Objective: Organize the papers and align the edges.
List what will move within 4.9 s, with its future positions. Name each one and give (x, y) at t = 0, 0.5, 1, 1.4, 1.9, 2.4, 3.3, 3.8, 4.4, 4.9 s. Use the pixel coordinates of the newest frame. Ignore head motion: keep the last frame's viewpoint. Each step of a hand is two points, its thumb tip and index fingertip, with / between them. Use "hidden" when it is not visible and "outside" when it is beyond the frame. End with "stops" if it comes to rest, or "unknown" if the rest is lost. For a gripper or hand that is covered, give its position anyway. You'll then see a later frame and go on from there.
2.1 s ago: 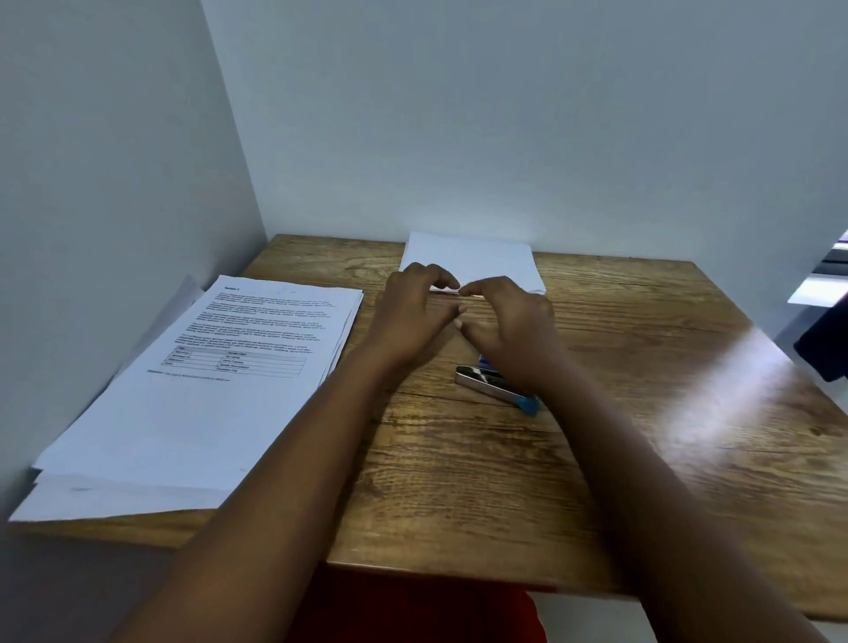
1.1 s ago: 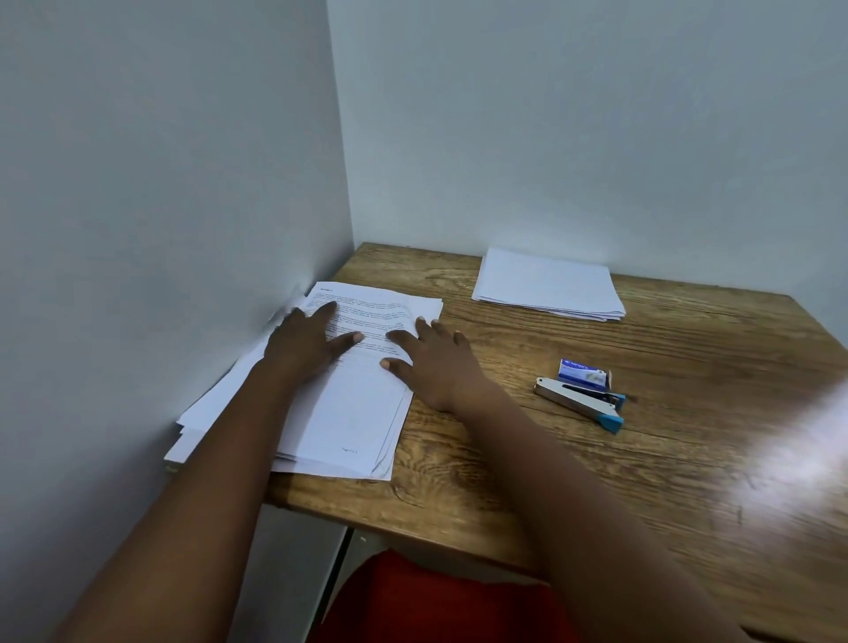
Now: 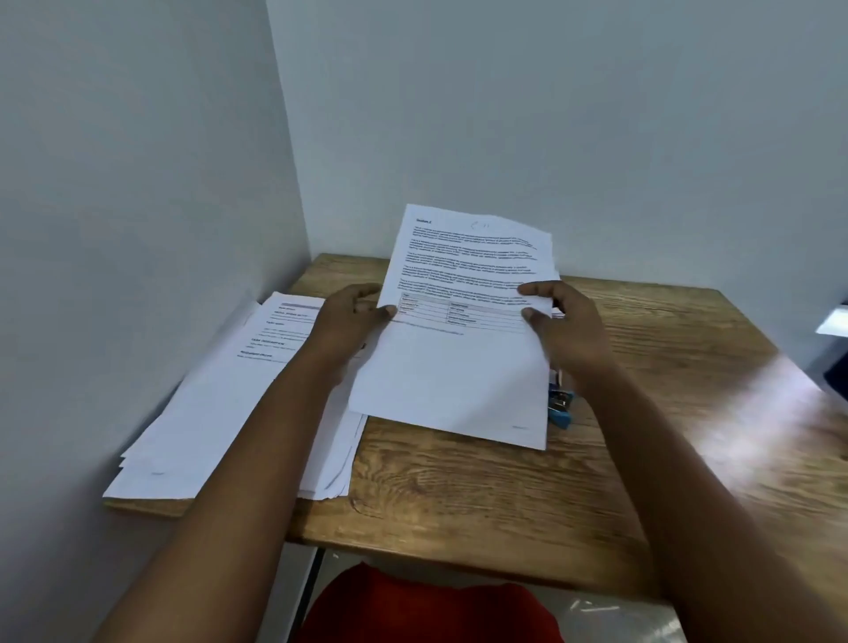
printed white paper sheet: (461, 322) (504, 325) (491, 351) (498, 358) (503, 369) (507, 334) (495, 337) (490, 311) stops
left hand: (396, 306)/(381, 289) (431, 314)/(435, 313) (420, 317)/(416, 311) (402, 285)/(425, 309) (427, 324)/(430, 326) (414, 323)/(400, 328) (427, 309)/(431, 302) (421, 318)/(409, 286) stops
right hand: (526, 307)/(520, 288) (560, 324)/(582, 291) (556, 337)/(553, 322) (589, 361)/(569, 354) (588, 363)/(561, 358) (592, 294)/(561, 310) (566, 342)/(571, 349) (563, 333)/(568, 342) (564, 331)/(589, 338) (562, 334)/(583, 328)

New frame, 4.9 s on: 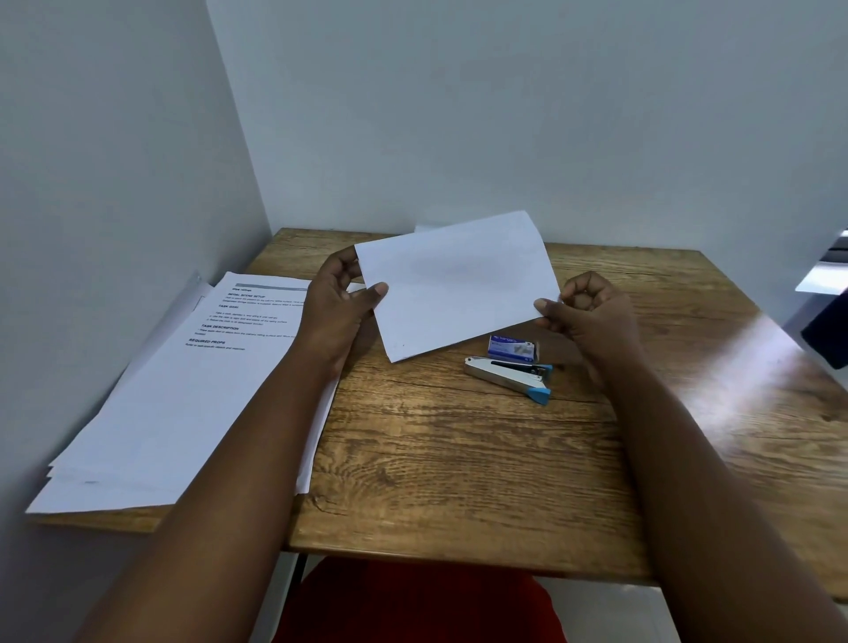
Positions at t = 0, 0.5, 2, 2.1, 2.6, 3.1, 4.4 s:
printed white paper sheet: (457, 281) (455, 282) (463, 392) (460, 389) (479, 360) (481, 343) (501, 311)
left hand: (383, 290)/(372, 253) (384, 289)/(364, 258) (425, 316)/(437, 301) (423, 313)/(431, 302) (423, 325)/(431, 289) (425, 330)/(437, 298) (433, 356)/(453, 323)
right hand: (539, 304)/(561, 296) (540, 305)/(538, 284) (521, 315)/(504, 312) (521, 314)/(504, 311) (527, 308)/(515, 294) (523, 306)/(517, 275) (547, 294)/(556, 250)

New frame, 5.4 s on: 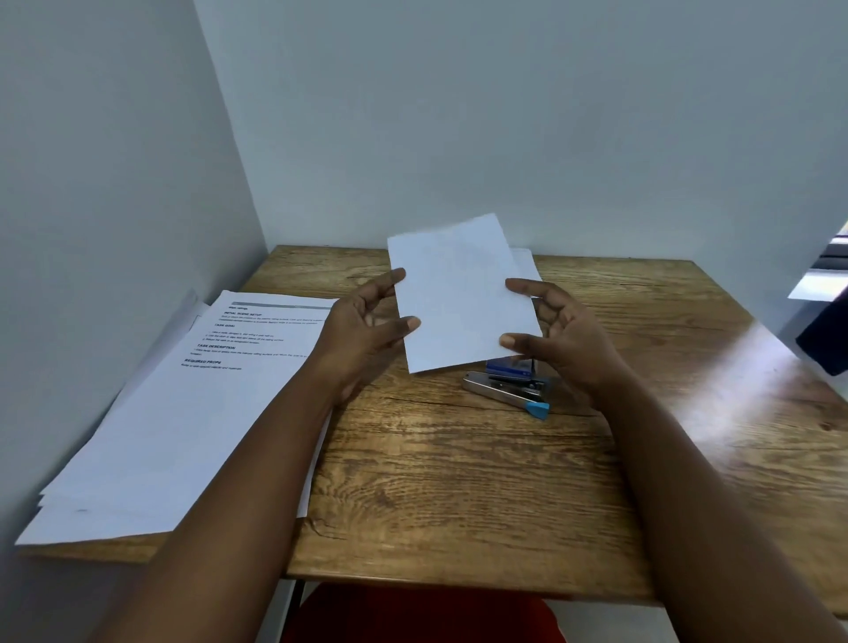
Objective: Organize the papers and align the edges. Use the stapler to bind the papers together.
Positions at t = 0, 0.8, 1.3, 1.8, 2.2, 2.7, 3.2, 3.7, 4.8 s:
printed white paper sheet: (462, 293) (432, 276) (456, 265) (445, 270) (453, 268) (456, 270) (466, 267) (473, 266) (440, 257)
left hand: (415, 328)/(407, 280) (432, 338)/(367, 249) (400, 299)/(361, 252) (372, 281)/(362, 255) (375, 283)/(372, 264) (386, 281)/(351, 263) (412, 323)/(378, 269) (399, 305)/(411, 291) (381, 311)/(381, 288)
right hand: (505, 341)/(508, 287) (490, 342)/(471, 320) (514, 326)/(499, 311) (502, 318)/(512, 313) (505, 318)/(519, 302) (512, 322)/(535, 294) (500, 340)/(551, 244) (544, 311)/(550, 286) (469, 397)/(468, 356)

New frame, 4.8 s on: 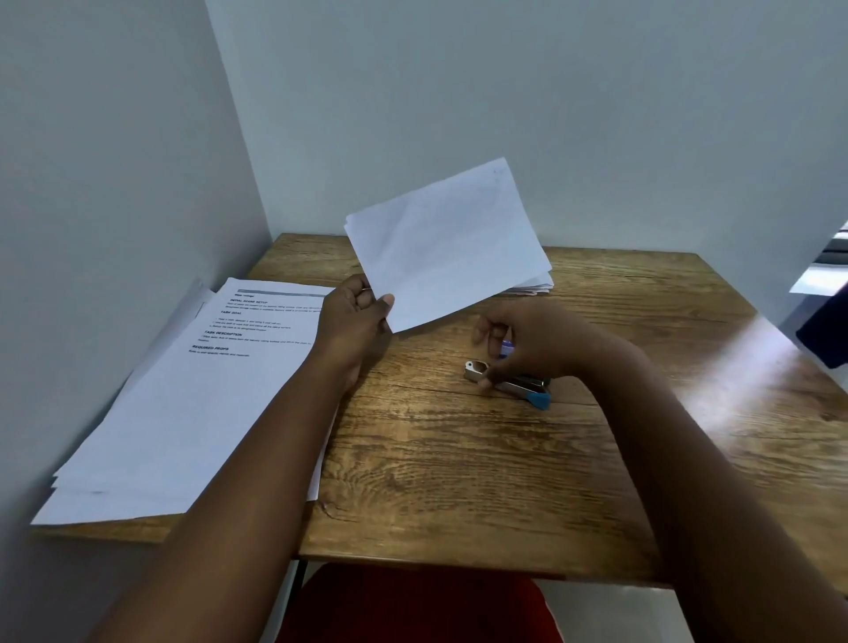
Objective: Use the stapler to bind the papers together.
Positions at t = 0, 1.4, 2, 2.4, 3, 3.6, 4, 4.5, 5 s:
printed white paper sheet: (448, 245) (403, 212) (431, 212) (437, 218) (442, 221) (427, 210) (487, 235) (535, 290) (500, 298)
silver stapler with blue tip: (509, 384) (449, 327) (440, 327) (438, 331) (438, 335) (447, 323) (556, 295) (576, 301) (594, 307)
left hand: (388, 299)/(388, 276) (376, 278)/(374, 269) (392, 280)/(385, 262) (397, 282)/(379, 251) (399, 284)/(379, 251) (396, 279)/(374, 250) (415, 293)/(390, 249) (448, 323)/(451, 318) (427, 293)/(425, 310)
right hand: (476, 385)/(475, 345) (452, 295)/(425, 318) (441, 301)/(423, 316) (435, 304)/(418, 322) (432, 311)/(419, 321) (447, 296)/(431, 312) (517, 264)/(529, 268) (547, 303)/(578, 294) (552, 290)/(572, 295)

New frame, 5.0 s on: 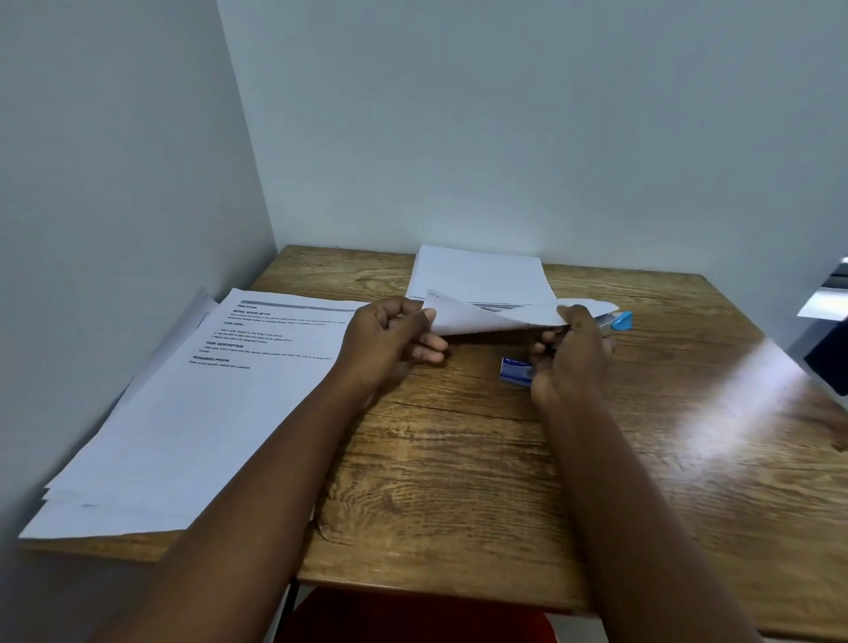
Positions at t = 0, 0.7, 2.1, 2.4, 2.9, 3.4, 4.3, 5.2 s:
printed white paper sheet: (504, 316) (440, 255) (418, 278) (418, 279) (441, 271) (496, 307) (473, 293) (439, 222)
silver stapler with blue tip: (599, 326) (465, 345) (440, 356) (440, 356) (532, 333) (572, 330) (553, 322) (456, 348)
left hand: (430, 308)/(427, 326) (412, 312)/(410, 274) (420, 310)/(413, 274) (419, 310)/(412, 274) (415, 311)/(423, 275) (427, 338)/(443, 299) (426, 305)/(422, 307) (403, 293)/(398, 257)
right hand: (557, 308)/(577, 314) (478, 303)/(441, 332) (432, 333)/(419, 341) (430, 333)/(421, 340) (512, 284)/(519, 297) (539, 312)/(561, 305) (511, 312)/(539, 299) (452, 302)/(436, 325)

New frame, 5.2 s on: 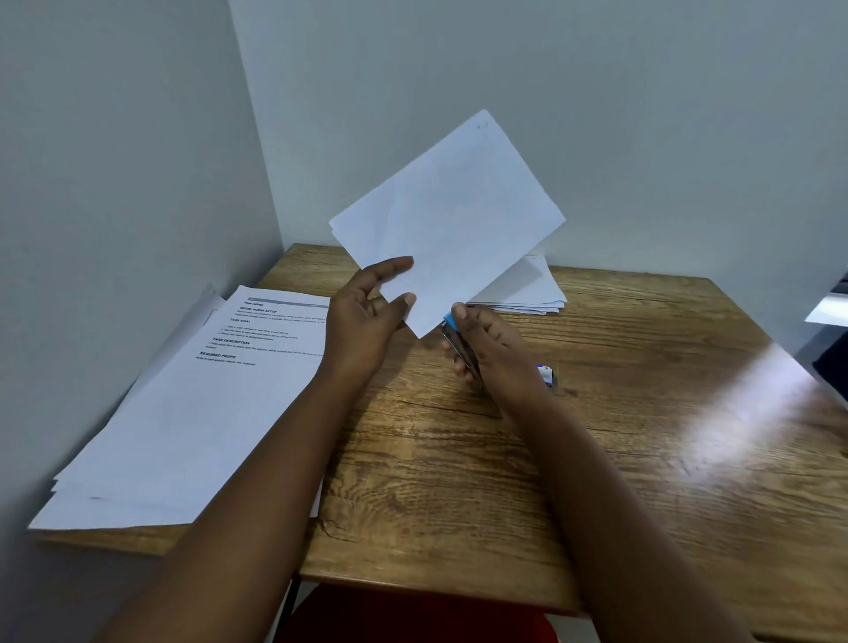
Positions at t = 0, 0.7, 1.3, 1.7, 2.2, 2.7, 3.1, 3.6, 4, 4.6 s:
printed white paper sheet: (447, 221) (456, 230) (455, 230) (457, 231) (456, 230) (507, 288) (488, 298) (475, 291) (415, 249) (401, 272)
silver stapler with blue tip: (461, 347) (462, 353) (461, 353) (463, 354) (508, 338) (567, 334) (566, 330) (544, 330) (483, 330) (457, 380)
left hand: (409, 292)/(405, 256) (419, 296)/(416, 260) (419, 297)/(416, 262) (424, 299)/(419, 262) (417, 298)/(417, 260) (471, 344)/(458, 292) (436, 301)/(444, 332) (394, 263)/(426, 297) (400, 285)/(385, 253) (403, 293)/(384, 254)
right hand: (458, 302)/(441, 325) (457, 309)/(441, 330) (456, 313)/(442, 331) (457, 314)/(444, 330) (512, 278)/(488, 296) (542, 308)/(561, 308) (540, 300)/(554, 297) (553, 274)/(542, 294) (460, 317)/(469, 309) (440, 325)/(447, 324)

